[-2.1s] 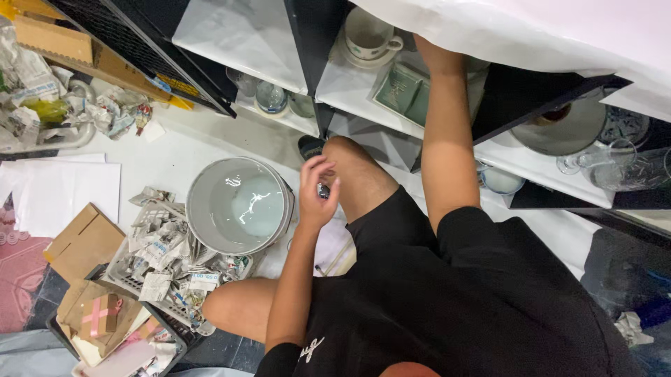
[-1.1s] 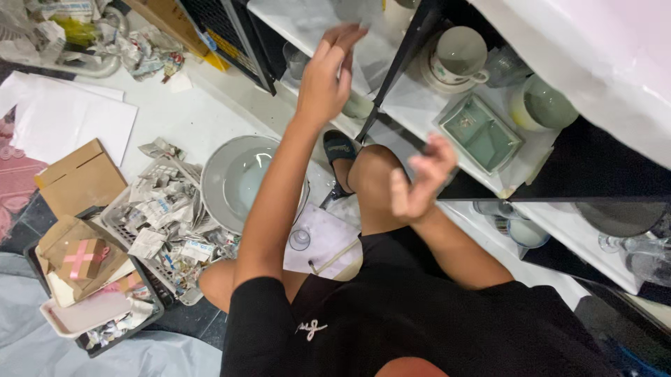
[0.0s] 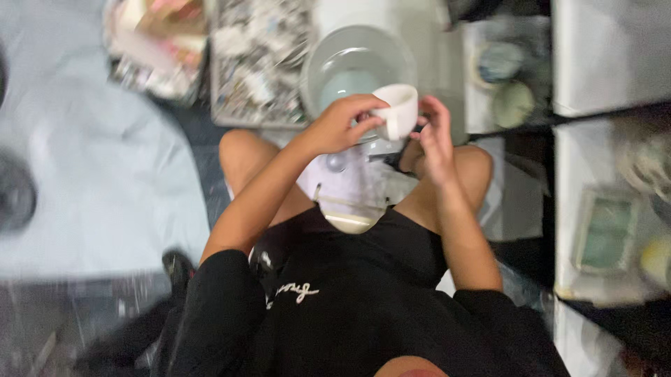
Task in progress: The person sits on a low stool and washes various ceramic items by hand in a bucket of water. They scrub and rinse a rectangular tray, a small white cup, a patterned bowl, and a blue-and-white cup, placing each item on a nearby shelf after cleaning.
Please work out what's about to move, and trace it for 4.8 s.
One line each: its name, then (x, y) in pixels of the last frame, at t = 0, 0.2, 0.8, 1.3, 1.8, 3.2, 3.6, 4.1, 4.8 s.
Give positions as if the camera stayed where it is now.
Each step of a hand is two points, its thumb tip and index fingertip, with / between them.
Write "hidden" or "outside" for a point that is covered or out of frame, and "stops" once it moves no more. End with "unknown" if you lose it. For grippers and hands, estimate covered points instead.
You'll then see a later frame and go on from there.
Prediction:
small white cup with yellow print: (395, 111) (344, 120) (333, 77) (315, 73) (318, 77) (340, 95) stops
left hand: (379, 123)/(385, 110) (334, 126)/(338, 114) (314, 73)/(319, 55) (335, 86)/(301, 63) (329, 93)/(298, 61) (332, 120)/(326, 78) (350, 114)/(334, 73) (345, 112)/(329, 76) (348, 114)/(328, 75)
right hand: (422, 132)/(430, 99) (356, 132)/(350, 100) (339, 91)/(342, 59) (351, 65)/(350, 73) (349, 76)/(343, 90) (359, 105)/(359, 114) (361, 96)/(364, 103) (349, 96)/(340, 85) (358, 115)/(341, 109)

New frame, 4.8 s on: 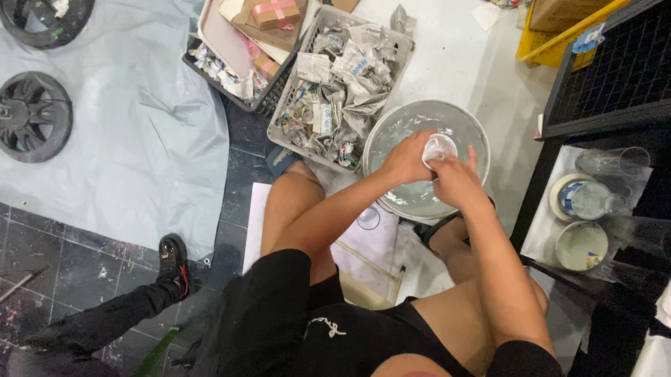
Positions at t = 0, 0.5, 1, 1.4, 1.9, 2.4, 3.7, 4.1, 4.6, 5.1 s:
small white cup with yellow print: (439, 151) (436, 145) (408, 141) (408, 143) (410, 155) (414, 140) (418, 155) (414, 145) stops
left hand: (435, 176)/(433, 130) (431, 169)/(430, 126) (402, 160)/(402, 123) (396, 160)/(409, 124) (396, 163)/(423, 138) (421, 165)/(412, 120) (409, 157)/(414, 143) (429, 164)/(424, 154) (414, 167)/(418, 160) (415, 170)/(421, 156)
right hand: (443, 180)/(428, 166) (440, 176)/(421, 159) (442, 166)/(431, 147) (439, 164)/(433, 146) (438, 167)/(436, 146) (436, 141)/(428, 151) (430, 167)/(428, 171) (433, 163)/(426, 171) (434, 161)/(430, 173) (437, 159)/(433, 171)

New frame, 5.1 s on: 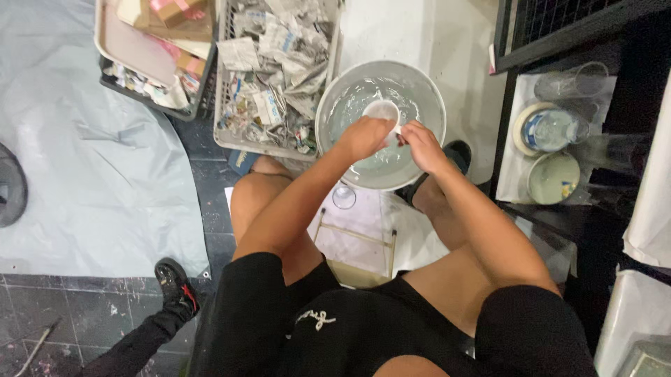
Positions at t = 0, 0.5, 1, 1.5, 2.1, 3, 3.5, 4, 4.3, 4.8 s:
small white cup with yellow print: (382, 115) (376, 116) (375, 118) (376, 113) (401, 126) (376, 124) (378, 122) (384, 122) (389, 113) (412, 111)
left hand: (386, 144)/(389, 129) (388, 145)/(384, 131) (380, 145)/(374, 129) (380, 139)/(378, 129) (367, 152)/(358, 142) (372, 136)/(371, 123) (377, 151)/(378, 85) (381, 148)/(395, 91) (393, 143)/(397, 83) (406, 136)/(407, 76)
right hand: (406, 128)/(405, 141) (403, 127)/(401, 138) (398, 125)/(397, 137) (398, 120)/(396, 128) (393, 137)/(403, 134) (397, 133)/(394, 141) (402, 127)/(402, 137) (390, 133)/(393, 142) (392, 125)/(407, 129) (403, 147)/(421, 117)

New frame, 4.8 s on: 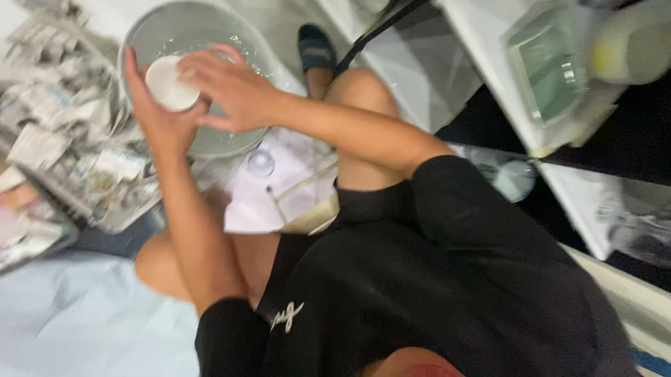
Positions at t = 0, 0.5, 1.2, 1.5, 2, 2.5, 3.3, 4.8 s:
small white cup with yellow print: (172, 84) (166, 89) (173, 100) (168, 99) (174, 97) (162, 100) (185, 100) (194, 77)
left hand: (202, 106)/(125, 57) (190, 104)/(118, 60) (176, 108)/(113, 71) (186, 113)/(115, 71) (190, 116)/(119, 67) (193, 118)/(104, 66) (200, 129)/(159, 86) (225, 127)/(208, 119)
right hand: (205, 122)/(184, 83) (174, 150)/(182, 119) (176, 147)/(166, 109) (171, 136)/(187, 128) (174, 125)/(170, 107) (172, 109)/(160, 94) (194, 88)/(210, 101) (201, 77)/(201, 51)

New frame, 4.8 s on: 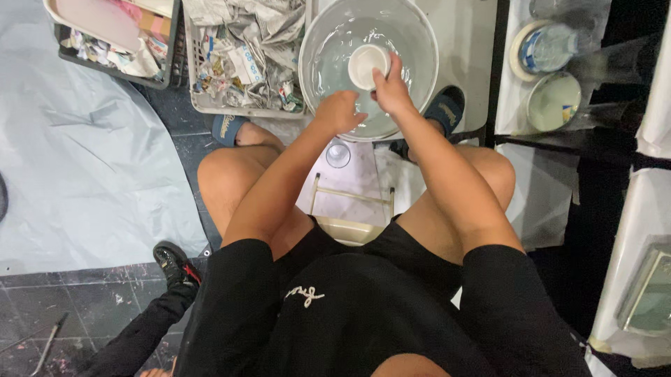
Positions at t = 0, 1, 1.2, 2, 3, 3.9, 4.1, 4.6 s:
small white cup with yellow print: (369, 66) (379, 33) (366, 58) (370, 55) (510, 142) (558, 149) (567, 158) (577, 157)
left hand: (362, 117)/(354, 102) (354, 125)/(354, 109) (354, 126)/(355, 109) (353, 127)/(354, 111) (404, 128)/(414, 111) (402, 141)/(412, 121) (410, 141)/(421, 121) (416, 125)/(429, 103)
right hand: (375, 70)/(389, 52) (392, 56)/(407, 17) (382, 70)/(391, 33) (390, 70)/(389, 30) (508, 154)/(485, 152) (567, 158)/(548, 152) (564, 169)/(551, 163) (547, 96)/(517, 82)

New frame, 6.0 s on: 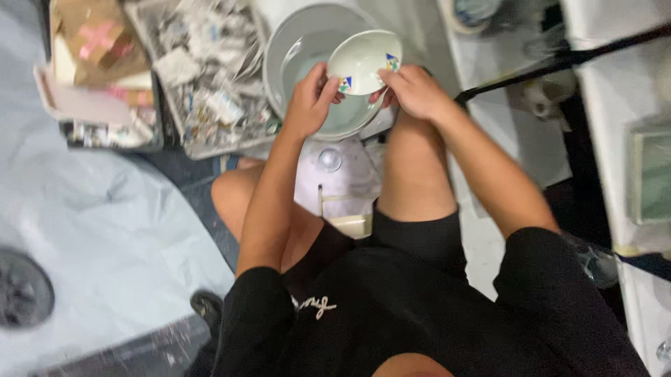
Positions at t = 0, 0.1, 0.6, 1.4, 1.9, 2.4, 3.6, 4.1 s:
white bowl with colorful pattern: (364, 63) (340, 67) (321, 54) (339, 77) (351, 76) (339, 83) (331, 100) (329, 88)
left hand: (337, 77)/(337, 75) (322, 75)/(324, 80) (313, 110)/(301, 96) (296, 89)/(289, 76) (324, 82)/(311, 75) (317, 96)/(305, 77) (308, 95)/(300, 88) (307, 100)/(295, 82)
right hand: (382, 70)/(376, 90) (359, 65)/(362, 72) (330, 42)/(322, 31) (344, 63)/(340, 59) (359, 70)/(357, 61) (349, 82)/(346, 59) (325, 78)/(327, 75) (331, 76)/(330, 66)

